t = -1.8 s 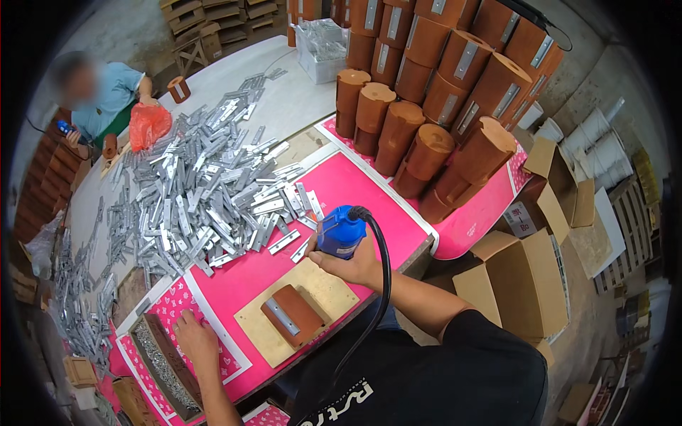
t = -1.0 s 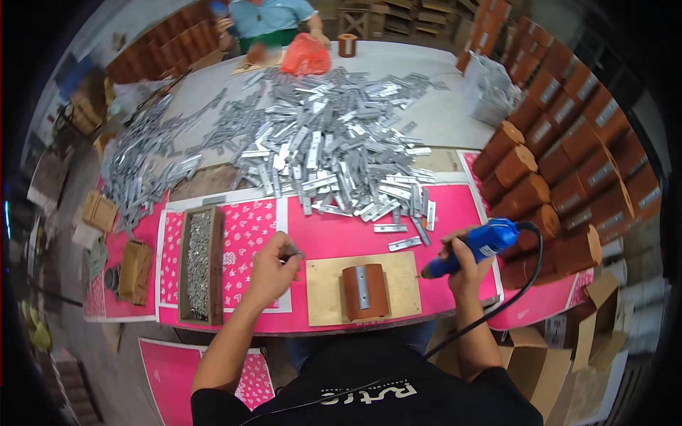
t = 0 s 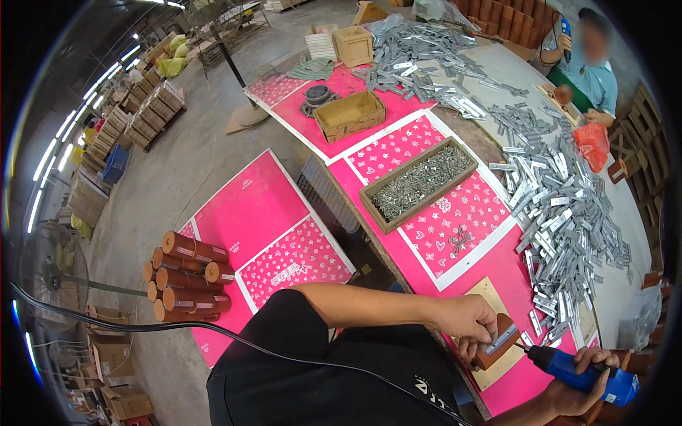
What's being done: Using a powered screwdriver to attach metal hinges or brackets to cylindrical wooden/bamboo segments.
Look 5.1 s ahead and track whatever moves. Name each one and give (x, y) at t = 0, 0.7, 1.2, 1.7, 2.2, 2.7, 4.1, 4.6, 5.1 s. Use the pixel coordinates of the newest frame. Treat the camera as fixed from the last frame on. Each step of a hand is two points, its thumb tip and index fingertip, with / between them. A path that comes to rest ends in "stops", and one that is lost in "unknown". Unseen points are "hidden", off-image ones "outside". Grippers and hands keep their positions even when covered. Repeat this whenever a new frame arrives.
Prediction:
blue electric screwdriver: (581, 374) (591, 360) (590, 357) (597, 346) (592, 344) (578, 358) (565, 395) (566, 401) (567, 393)
left hand: (486, 337)/(487, 342) (495, 336)/(499, 330) (495, 336)/(497, 333) (505, 341)/(512, 331) (500, 342)/(511, 329) (506, 342)/(517, 327) (464, 244)/(467, 237) (462, 235)/(462, 227) (463, 232)/(465, 227)
right hand: (604, 374)/(605, 357) (610, 368)/(616, 342) (605, 361)/(609, 336) (583, 336)/(597, 316) (568, 325)/(583, 313) (539, 330)/(561, 321) (563, 403)/(577, 385) (562, 408)/(576, 391) (568, 395)/(579, 378)

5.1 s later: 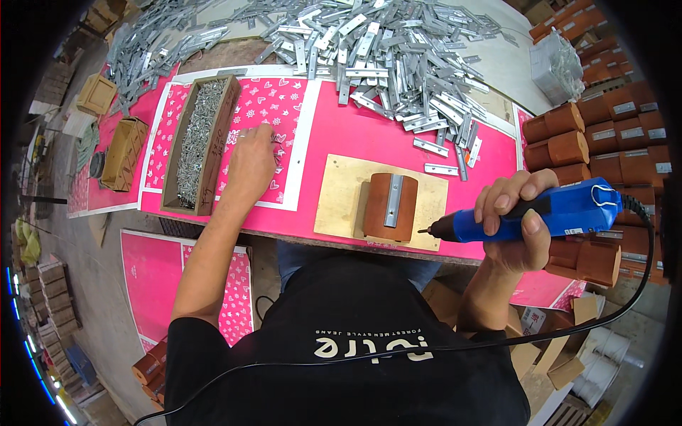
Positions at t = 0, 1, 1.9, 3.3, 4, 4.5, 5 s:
blue electric screwdriver: (527, 215) (524, 201) (498, 190) (465, 171) (492, 184) (541, 215) (508, 223)
left hand: (270, 141)/(267, 135) (383, 212)/(381, 207) (398, 224)/(389, 208) (401, 224)/(393, 198) (388, 236)/(384, 163) (395, 238)/(422, 178) (428, 148)/(430, 145)
right hand: (531, 219)/(530, 184) (558, 206)/(549, 166) (455, 190)/(478, 138) (362, 194)/(394, 154) (468, 258)/(451, 200) (543, 218)/(543, 192) (474, 212)/(493, 196)

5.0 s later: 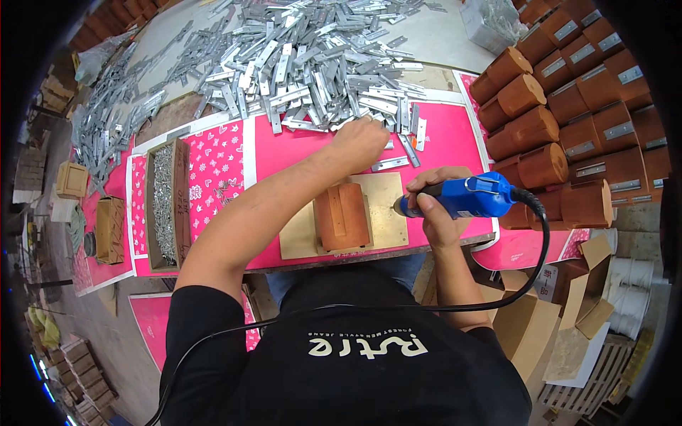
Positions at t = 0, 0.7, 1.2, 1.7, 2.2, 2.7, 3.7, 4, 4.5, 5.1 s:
blue electric screwdriver: (460, 198) (464, 194) (455, 202) (460, 195) (466, 170) (419, 143) (355, 141) (353, 146) (345, 149) (467, 176)
flat metal bracket: (386, 144) (328, 170) (337, 209) (340, 208) (340, 208) (340, 208) (341, 202) (341, 205) stops
left hand: (375, 144)/(376, 141) (330, 162)/(332, 146) (340, 205)/(338, 181) (241, 183)/(242, 177) (320, 209)/(319, 195) (319, 210)/(320, 206) (351, 232)/(343, 218) (353, 231)/(344, 221) (353, 235)/(330, 189) (246, 194)/(242, 173)
right hand: (418, 199)/(436, 175) (431, 189)/(448, 167) (417, 197)/(438, 172) (427, 190)/(446, 169) (533, 154)/(507, 116) (463, 109)/(432, 82) (294, 187)/(293, 146) (296, 207)/(285, 169) (297, 205)/(290, 169) (484, 191)/(473, 144)

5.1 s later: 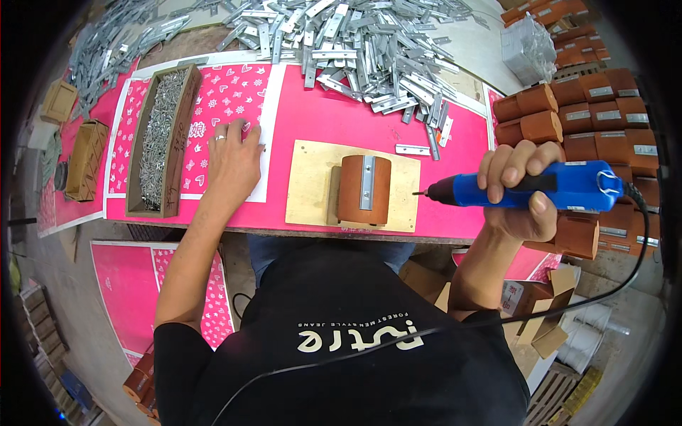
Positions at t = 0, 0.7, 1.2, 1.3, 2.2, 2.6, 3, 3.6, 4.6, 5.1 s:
blue electric screwdriver: (527, 187) (514, 186) (507, 182) (508, 181) (517, 134) (508, 123) (497, 110) (480, 100) (471, 90) (434, 82)
flat metal bracket: (367, 182) (367, 182) (367, 182) (367, 182) (367, 182) (367, 184) (368, 189) (367, 195) stops
left hand: (256, 145)/(258, 122) (236, 140)/(230, 133) (239, 136)/(236, 132) (235, 133)/(236, 126) (359, 174)/(353, 169) (361, 179)/(353, 172) (367, 182)/(359, 172) (368, 177)/(359, 169) (368, 175)/(365, 165) (368, 175)/(366, 161)
right hand: (538, 204)/(539, 164) (506, 191)/(503, 163) (503, 183)/(502, 158) (504, 181)/(503, 156) (527, 134)/(517, 90) (510, 122)/(502, 72) (460, 119)/(448, 74) (422, 111)/(423, 73) (387, 117)/(398, 72) (350, 128)/(357, 91)

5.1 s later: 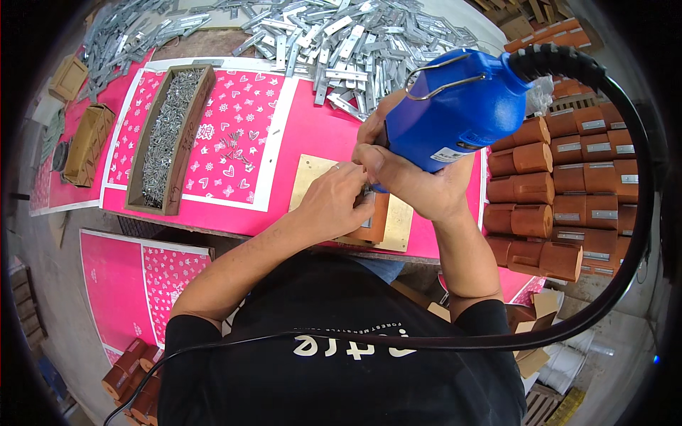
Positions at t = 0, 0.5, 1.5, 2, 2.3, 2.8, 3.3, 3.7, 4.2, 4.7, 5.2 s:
blue electric screwdriver: (445, 117) (432, 105) (399, 122) (468, 153) (517, 206) (488, 209) (485, 214) (467, 192) (460, 167) (450, 156) (451, 153)
brown wooden cylinder with brackets: (368, 215) (368, 216) (367, 225) (357, 203) (364, 213) (363, 202) (359, 214) (227, 251) (161, 321) (142, 359) (139, 369)
flat metal bracket: (365, 216) (364, 217) (366, 223) (362, 203) (367, 208) (346, 195) hidden hidden hidden hidden hidden
left hand: (368, 194)/(367, 180) (367, 192)/(368, 180) (369, 201)/(369, 185) (356, 235)/(354, 155) (351, 247)/(363, 168) (353, 235)/(361, 155) (331, 219)/(360, 222) (256, 265)/(184, 247) (161, 317)/(159, 326) (137, 363)/(143, 357) (147, 361)/(124, 367)
right hand: (366, 150)/(378, 117) (361, 148)/(370, 123) (343, 179)/(348, 135) (395, 196)/(412, 151) (501, 204)/(509, 184) (474, 201)/(480, 187) (464, 206)/(473, 191) (449, 183)/(460, 164) (447, 150)/(448, 140) (433, 141)/(432, 136) (434, 139)/(432, 133)

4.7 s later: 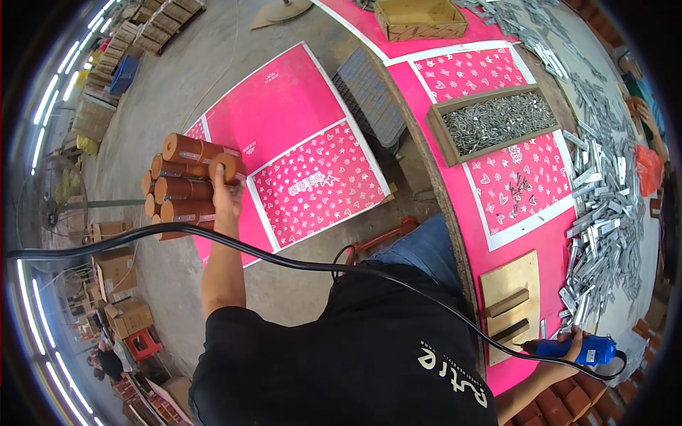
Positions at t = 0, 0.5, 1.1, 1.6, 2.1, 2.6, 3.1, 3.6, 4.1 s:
brown wooden cylinder with brackets: (227, 170) (215, 172) (275, 186) (275, 195) stops
brown wooden cylinder with brackets: (181, 149) (181, 149) (181, 149) (176, 148) (163, 121) (194, 157) (176, 153) (171, 144) (181, 136)
brown wooden cylinder with brackets: (210, 153) (210, 153) (210, 153) (210, 153) (210, 153) (210, 153) (208, 156) (207, 126) (204, 153)
left hand: (220, 167)/(227, 169) (229, 177)/(207, 154) (292, 205)/(282, 178) (193, 155)/(193, 130) (173, 120)/(149, 125) (215, 157)/(214, 139) (194, 161)/(199, 142) (198, 147)/(190, 125) (207, 133)/(179, 145)

